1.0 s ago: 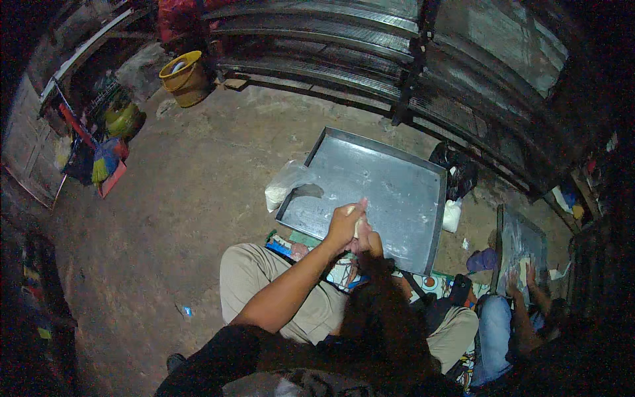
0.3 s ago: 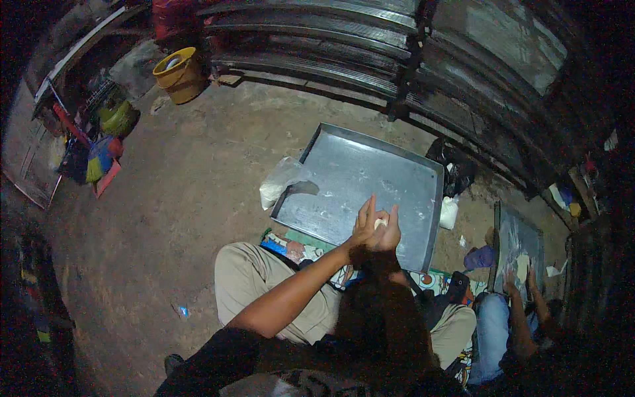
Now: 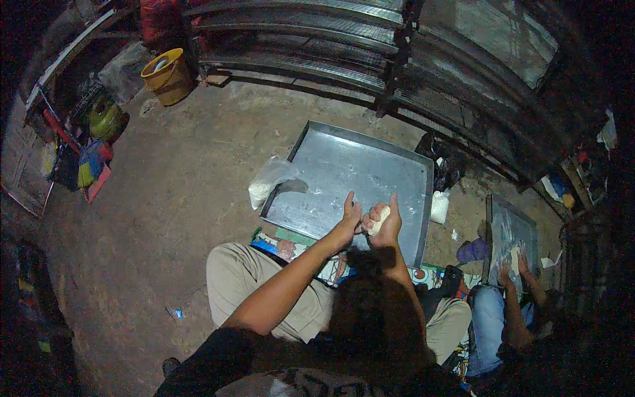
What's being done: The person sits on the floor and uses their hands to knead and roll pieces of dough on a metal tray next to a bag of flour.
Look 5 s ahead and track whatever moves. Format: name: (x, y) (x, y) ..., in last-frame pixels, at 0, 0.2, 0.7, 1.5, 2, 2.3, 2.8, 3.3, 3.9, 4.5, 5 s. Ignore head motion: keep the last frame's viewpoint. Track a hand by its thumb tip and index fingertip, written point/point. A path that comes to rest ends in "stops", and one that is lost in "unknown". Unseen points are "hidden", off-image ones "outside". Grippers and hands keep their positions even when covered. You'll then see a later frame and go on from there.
pale dough piece: (379, 220) (377, 220) (342, 215) (328, 224) (363, 227) (364, 228) (370, 223) (367, 225) (374, 223) (370, 226) (350, 234)
left hand: (359, 204)/(350, 192) (359, 208)/(353, 196) (333, 193)/(352, 202) (321, 181)/(327, 205) (359, 207)/(365, 196) (361, 212)/(364, 206) (367, 225)/(367, 216) (354, 212)/(346, 205) (350, 222)/(345, 214) (353, 214)/(347, 209) (343, 199)/(348, 202)
right hand: (397, 195)/(381, 212) (395, 193)/(379, 212) (339, 213)/(345, 198) (336, 214)/(340, 202) (379, 212)/(364, 217) (391, 197)/(376, 217) (391, 197)/(374, 218) (354, 212)/(362, 221) (352, 221)/(373, 226) (357, 213)/(366, 222) (353, 200)/(350, 222)

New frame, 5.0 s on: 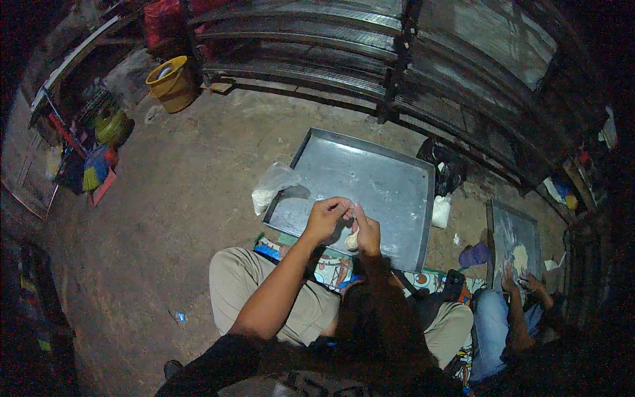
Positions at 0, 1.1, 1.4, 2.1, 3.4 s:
pale dough piece: (353, 240) (333, 230) (355, 225) (352, 215) (372, 227)
left hand: (347, 205)/(352, 208) (321, 189)/(329, 213) (355, 215)/(358, 204) (350, 217)/(345, 209) (364, 223)/(360, 229)
right hand: (357, 206)/(354, 228) (344, 215)/(349, 211) (368, 208)/(349, 206) (374, 204)/(353, 210) (391, 203)/(381, 218)

